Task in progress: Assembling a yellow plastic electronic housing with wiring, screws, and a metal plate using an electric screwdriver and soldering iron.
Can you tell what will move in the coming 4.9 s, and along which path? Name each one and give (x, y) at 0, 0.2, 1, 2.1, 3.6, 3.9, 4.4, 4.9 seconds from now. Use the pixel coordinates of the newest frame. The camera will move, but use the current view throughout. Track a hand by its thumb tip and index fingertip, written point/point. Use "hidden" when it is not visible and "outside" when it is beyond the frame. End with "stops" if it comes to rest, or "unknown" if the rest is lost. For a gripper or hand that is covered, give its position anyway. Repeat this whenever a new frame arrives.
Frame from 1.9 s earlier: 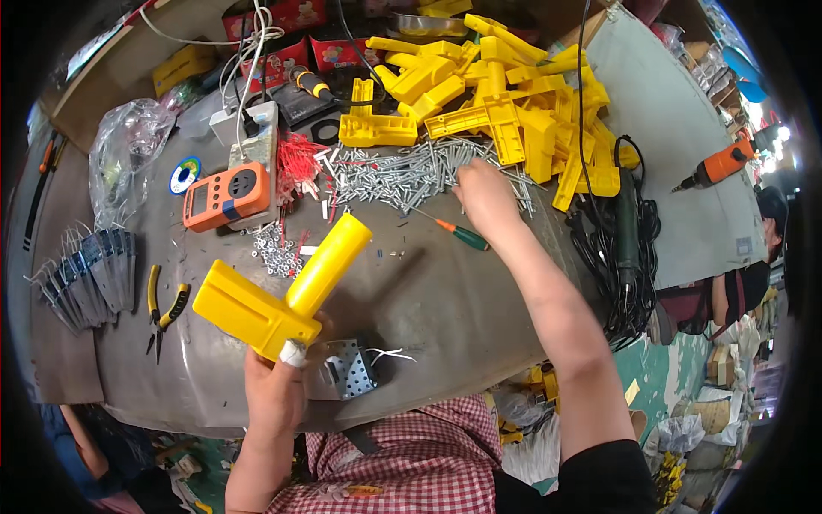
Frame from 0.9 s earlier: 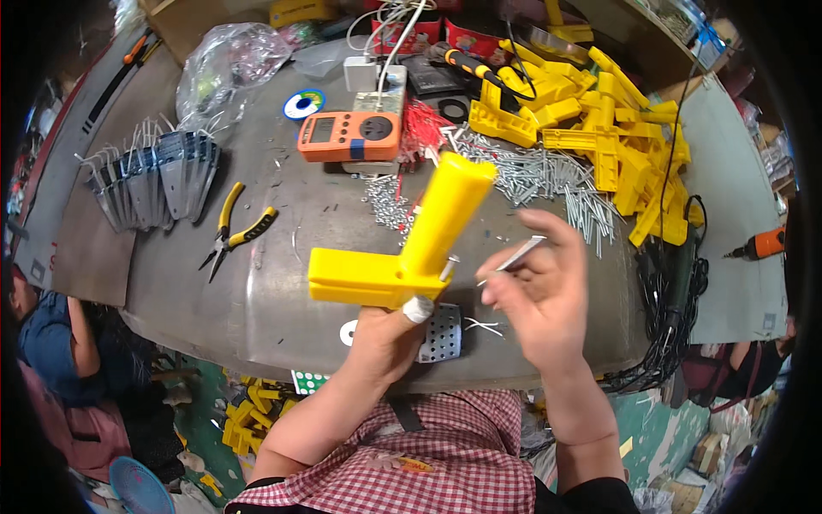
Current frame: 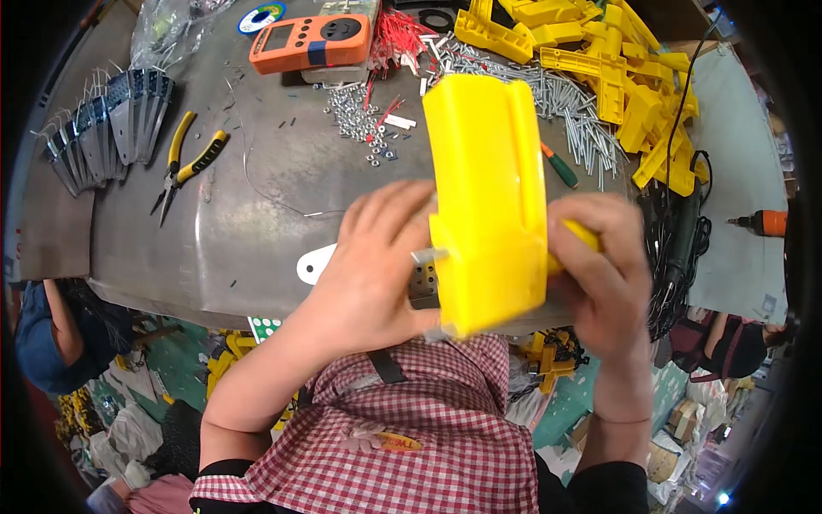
yellow plastic housing base half: (529, 218) (515, 237) (494, 253) stops
yellow plastic housing cover half: (488, 225) (496, 242) (475, 256) stops
long silver screw: (428, 256) (471, 240) hidden hidden hidden hidden hidden hidden
long silver screw: (437, 334) (470, 281) hidden hidden hidden hidden hidden hidden
metal heating plate with perforated bracket: (331, 267) (392, 269) (355, 270) (405, 286) stops
dark green electric screwdriver: (683, 234) (683, 234) (675, 240) (604, 274) (603, 281) (604, 280) (605, 279) (615, 276)
left hand: (459, 312)/(458, 213) (439, 294)/(447, 230) (411, 296)/(411, 227) (422, 317)/(432, 245) (397, 273)/(392, 266) (396, 271)/(392, 261) (408, 272)/(400, 263) (407, 280)/(419, 263)
right hand: (544, 273)/(532, 231) (526, 281)/(521, 244) (662, 217)/(681, 203) (662, 267)/(647, 234) (667, 276)/(652, 238) (667, 275)/(652, 236) (669, 276)/(654, 239) (672, 271)/(661, 238)

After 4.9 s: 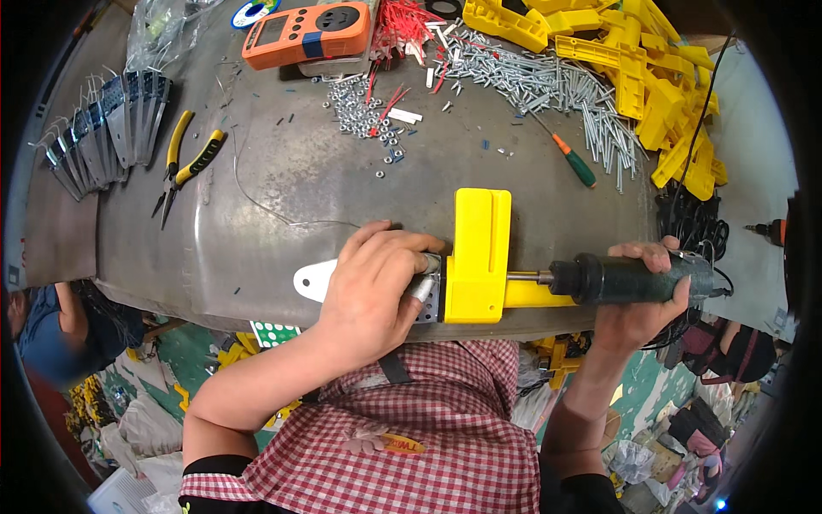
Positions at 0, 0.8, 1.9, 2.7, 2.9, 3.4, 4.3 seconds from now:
metal heating plate with perforated bracket: (337, 281) (399, 267) (377, 262) (377, 262) (377, 262) (377, 262) (401, 288)
dark green electric screwdriver: (627, 279) (626, 304) (618, 306) (616, 308) (618, 313) (739, 238) (727, 237)
left hand: (411, 284)/(422, 268) (438, 295)/(431, 226) (395, 313)/(396, 307) (409, 311)/(418, 297) (407, 312)/(419, 294) (376, 304)/(371, 271) (511, 322)/(551, 257)
right hand: (686, 279)/(676, 243) (689, 306)/(683, 257) (681, 307)/(668, 264) (676, 308)/(665, 272) (677, 312)/(668, 275) (739, 225)/(740, 235) (764, 267)/(752, 244)

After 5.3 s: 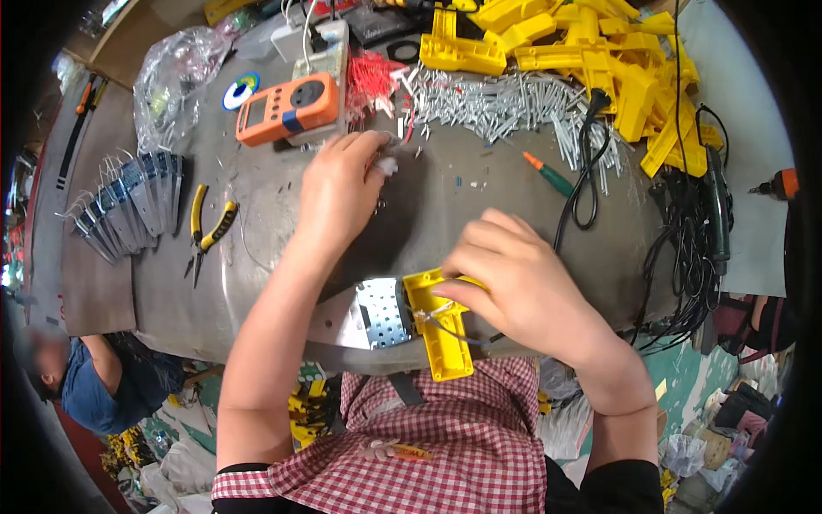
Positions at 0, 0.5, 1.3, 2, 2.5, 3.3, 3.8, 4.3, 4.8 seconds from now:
black power cord with plug: (578, 193) (617, 184) (611, 220) (610, 223) (589, 219) (615, 224) (625, 226) (619, 224) (604, 216)
small white insulating sleeve: hidden hidden (418, 255) (436, 276) (455, 279) (481, 284) (471, 296) hidden hidden
small white insulating sleeve: hidden hidden hidden (404, 238) (401, 240) (415, 255) (424, 266) (437, 272) (448, 278)
left hand: (374, 164)/(382, 144) (382, 208)/(387, 186) (414, 265)/(404, 244) (423, 294)/(419, 277) (437, 312)/(446, 297) (425, 277)/(428, 261) (434, 278)/(431, 259) (426, 283)/(427, 256) (436, 293)/(436, 275)
right hand: (449, 294)/(467, 276) (523, 197)/(517, 181) (472, 261)/(469, 247) (460, 286)/(464, 267) (478, 315)/(457, 268) (482, 258)/(474, 250) (475, 280)/(482, 270) (475, 290)/(476, 269) (483, 294)/(476, 244)

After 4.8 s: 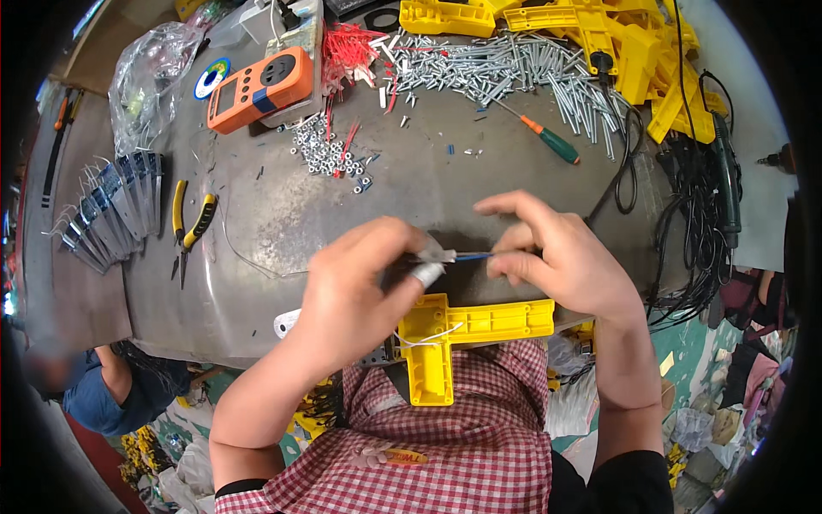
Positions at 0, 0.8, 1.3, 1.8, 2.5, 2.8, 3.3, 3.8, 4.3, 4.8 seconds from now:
black power cord with plug: (616, 182) (622, 179) (627, 188) (596, 198) (591, 202) (580, 201) (585, 198) (587, 192) (573, 200) (570, 199)
small indicator light with red wires: hidden hidden (464, 198) (398, 250) (389, 309) (389, 299) (388, 282) (387, 266) (377, 275) (367, 284)
left hand: (432, 275)/(431, 255) (328, 174)/(322, 155) (427, 233)/(411, 211) (387, 261)/(381, 238) (387, 313)/(376, 295) (406, 319)/(396, 307) (408, 310)/(403, 296) (393, 279)/(377, 263) (391, 282)/(374, 258) (389, 288)/(364, 242)
right hand: (484, 273)/(473, 217) (473, 233)/(476, 241) (450, 219)/(447, 206) (443, 313)/(449, 299) (442, 297)/(448, 287) (440, 300)/(437, 289) (448, 297)/(436, 283) (436, 258)/(434, 249) (416, 269)/(419, 256) (424, 269)/(426, 257)

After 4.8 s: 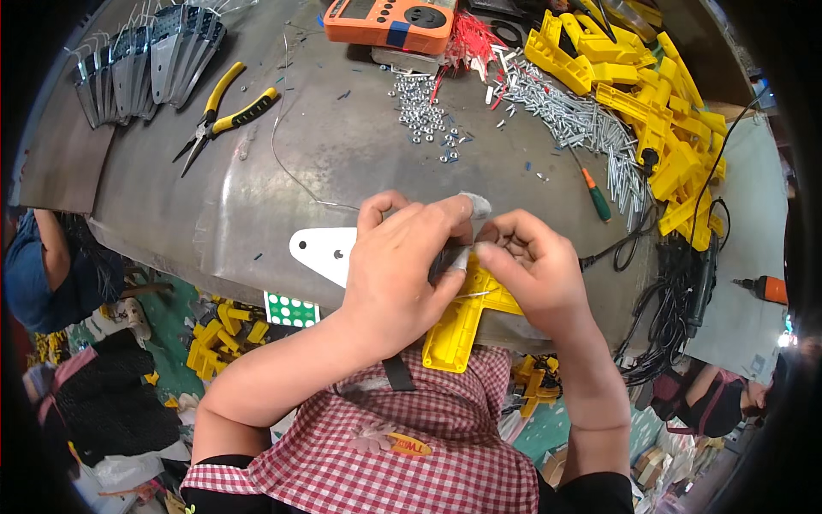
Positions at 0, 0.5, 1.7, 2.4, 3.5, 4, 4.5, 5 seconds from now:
small indicator light with red wires: (453, 243) (442, 248) (460, 234) (467, 221) (467, 221) (467, 221) hidden hidden
left hand: (452, 257)/(466, 204) (454, 259)/(468, 184) (408, 269)/(427, 243) (442, 279)/(459, 258) (445, 273)/(449, 250) (452, 268)/(452, 245) (448, 270)/(476, 239) (456, 260)/(489, 210)
right hand: (487, 253)/(491, 243) (487, 259)/(488, 242) (485, 235)/(490, 219) (478, 299)/(485, 286) (504, 221)/(504, 200) (493, 260)/(493, 246) (488, 258)/(485, 250) (505, 256)/(513, 247)

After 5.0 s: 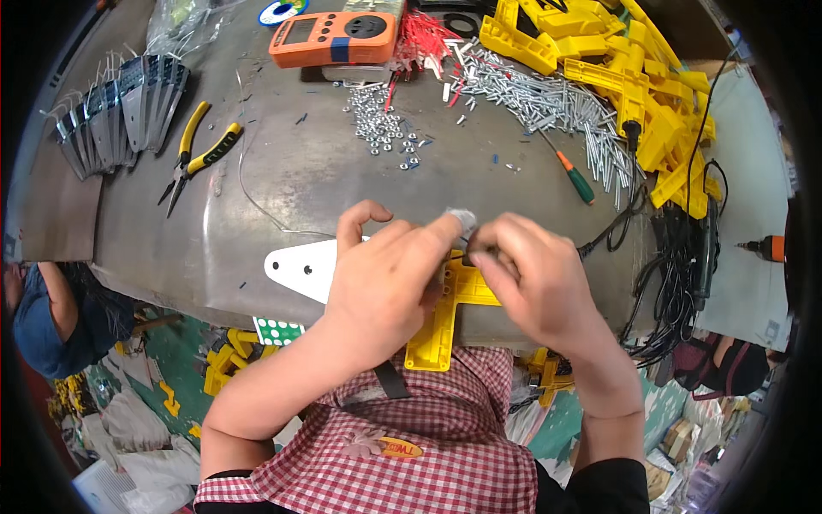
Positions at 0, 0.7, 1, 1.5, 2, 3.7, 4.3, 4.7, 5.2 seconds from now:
black power cord with plug: (614, 226) (610, 223) (606, 226) (574, 252) stops
small indicator light with red wires: hidden (423, 243) (419, 254) (413, 271) stops
black and yellow soldering iron: hidden outside outside outside (607, 41) (544, 109) (538, 107) (549, 110) (590, 28)
thin silver solder wire: (247, 193) (247, 193) (250, 164) (259, 109) (316, 112) (338, 109) (333, 106) (333, 95) (269, 139)
left hand: (431, 267)/(452, 214) (427, 253)/(413, 182) (409, 251)/(417, 186) (308, 202)/(319, 171) (398, 218)/(393, 189) (422, 245)/(417, 219) (423, 250)/(422, 226) (426, 256)/(424, 231) (348, 231)/(352, 190)
right hand: (479, 258)/(485, 247) (461, 254)/(465, 238) (475, 252)/(477, 237) (484, 61)/(495, 37) (618, 22)/(604, 22) (564, 61)/(545, 84) (555, 63)/(535, 84) (564, 69)/(546, 89) (588, 37)/(593, 30)

